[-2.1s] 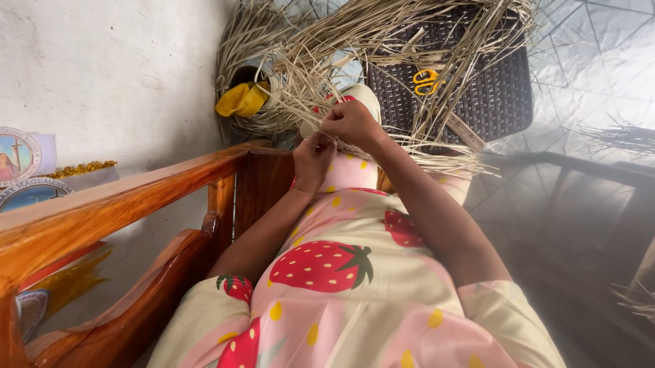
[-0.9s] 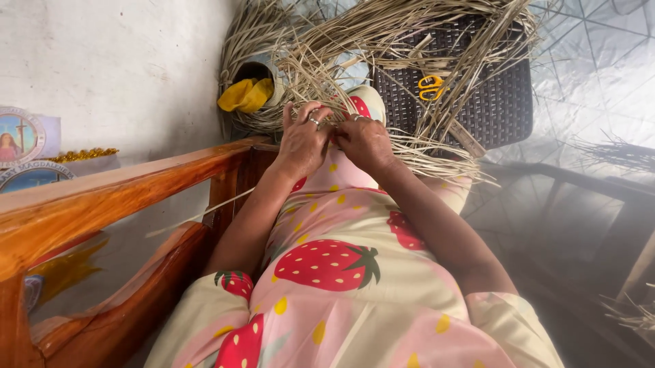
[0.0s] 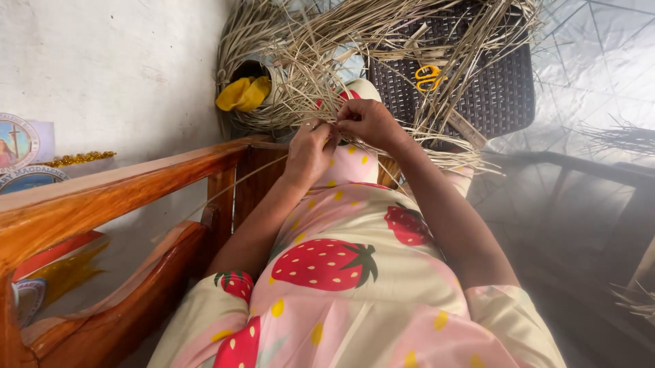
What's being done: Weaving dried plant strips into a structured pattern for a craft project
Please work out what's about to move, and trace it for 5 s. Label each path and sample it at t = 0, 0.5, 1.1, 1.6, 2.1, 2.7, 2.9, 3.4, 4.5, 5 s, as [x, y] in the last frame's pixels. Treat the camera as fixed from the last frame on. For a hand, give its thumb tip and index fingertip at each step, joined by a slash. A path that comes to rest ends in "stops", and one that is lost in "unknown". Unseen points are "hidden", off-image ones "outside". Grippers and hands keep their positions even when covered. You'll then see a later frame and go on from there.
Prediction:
left hand: [338, 137]/[334, 135] [340, 144]/[343, 141] [347, 146]/[347, 144] [347, 152]/[348, 150] [340, 149]/[343, 150] [341, 140]/[338, 139] [347, 139]/[344, 138] [344, 140]/[341, 139] [347, 141]/[344, 136] [337, 130]/[337, 119]
right hand: [336, 129]/[338, 123] [343, 140]/[346, 134] [354, 151]/[361, 146] [352, 147]/[352, 147] [402, 62]/[403, 34] [345, 143]/[342, 133] [343, 143]/[343, 133] [345, 135]/[340, 128] [346, 126]/[347, 126] [290, 252]/[279, 253]

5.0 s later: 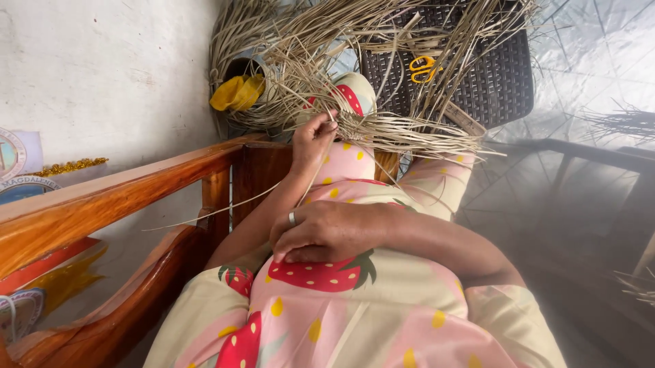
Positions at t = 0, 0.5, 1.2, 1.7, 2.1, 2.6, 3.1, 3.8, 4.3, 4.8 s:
partly woven bundle of dried plant strips: [350, 127] [347, 128] [362, 142] [356, 139] [353, 149] [353, 138] [357, 154] [367, 148] [359, 152] [362, 147]
left hand: [334, 125]/[335, 113] [352, 167]/[354, 164] [342, 135]/[333, 129] [342, 138]/[349, 129] [341, 157]/[376, 128] [344, 123]/[356, 124] [374, 145]/[382, 148] [346, 65]/[355, 45] [275, 25]/[273, 5] [346, 143]/[341, 141]
right hand: [287, 249]/[276, 251] [352, 122]/[361, 117] [396, 173]/[400, 168] [363, 163]/[369, 134] [364, 170]/[362, 157] [398, 198]/[398, 180] [481, 248]/[486, 238] [406, 196]/[410, 194] [381, 164]/[384, 162] [376, 145]/[378, 136]

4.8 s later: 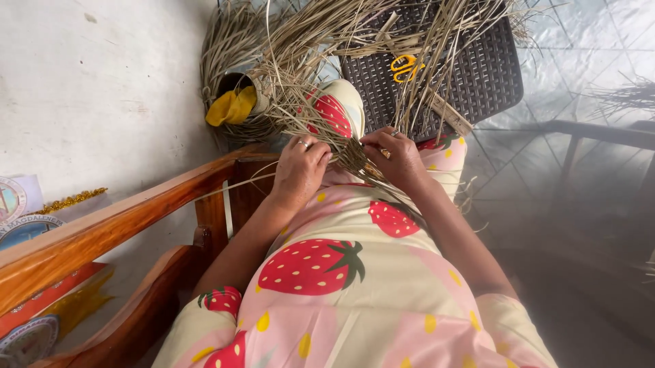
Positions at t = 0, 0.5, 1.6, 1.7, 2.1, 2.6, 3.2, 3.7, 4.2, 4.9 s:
left hand: [332, 154]/[327, 153] [335, 159]/[334, 156] [335, 165]/[333, 165] [336, 164]/[333, 165] [339, 163]/[334, 166] [339, 162]/[333, 168] [340, 162]/[334, 168] [337, 164]/[332, 170] [341, 161]/[337, 163] [340, 166]/[339, 164]
right hand: [362, 152]/[363, 144] [347, 173]/[345, 169] [335, 138]/[327, 139] [333, 138]/[316, 140] [344, 126]/[343, 136] unknown

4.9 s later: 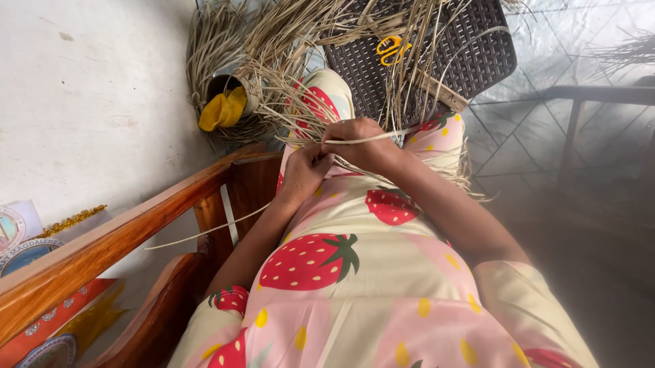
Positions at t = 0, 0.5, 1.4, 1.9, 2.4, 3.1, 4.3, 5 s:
partly woven bundle of dried plant strips: [337, 153] [338, 151] [331, 155] [328, 151] stops
left hand: [331, 160]/[330, 158] [333, 161]/[335, 159] [325, 161]/[320, 164] [310, 154]/[310, 150] [317, 152]/[316, 148] [318, 151]/[312, 152] [314, 156]/[316, 150] [318, 159]/[319, 158]
right hand: [326, 152]/[325, 147] [341, 171]/[341, 169] [328, 159]/[328, 159] [356, 77]/[362, 27] [313, 137]/[315, 136] [300, 156]/[288, 143] [324, 146]/[322, 141] [330, 171]/[333, 167]

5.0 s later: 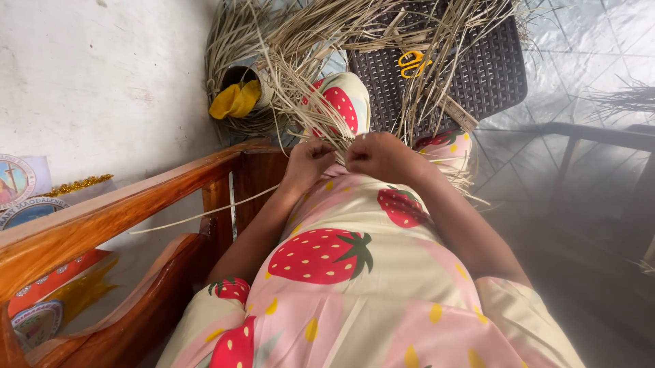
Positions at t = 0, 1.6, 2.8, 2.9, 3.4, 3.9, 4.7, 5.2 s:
left hand: [334, 156]/[335, 156] [331, 154]/[328, 148] [339, 152]/[335, 148] [338, 152]/[335, 149] [331, 149]/[327, 145] [338, 175]/[329, 179] [328, 148]/[332, 147] [331, 160]/[331, 158]

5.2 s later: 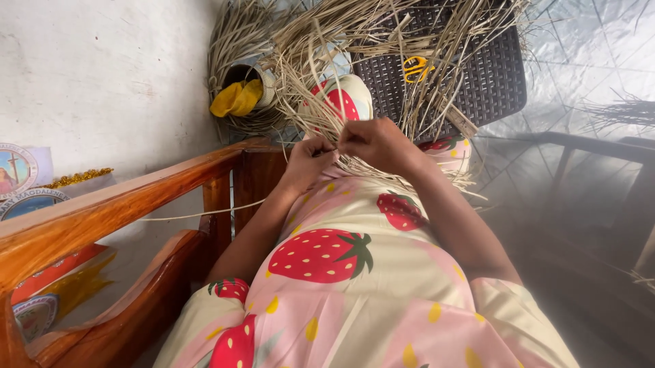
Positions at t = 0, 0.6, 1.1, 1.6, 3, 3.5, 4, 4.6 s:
left hand: [334, 158]/[334, 156] [336, 155]/[343, 153] [338, 159]/[338, 158] [331, 153]/[330, 148] [339, 186]/[329, 190] [337, 143]/[334, 141] [340, 154]/[337, 153] [335, 155]/[342, 154]
right hand: [340, 153]/[342, 148] [355, 165]/[360, 163] [340, 152]/[346, 152] [403, 60]/[413, 14] [343, 124]/[337, 114] [349, 130]/[341, 131] [351, 170]/[355, 173] [357, 179]/[363, 176]

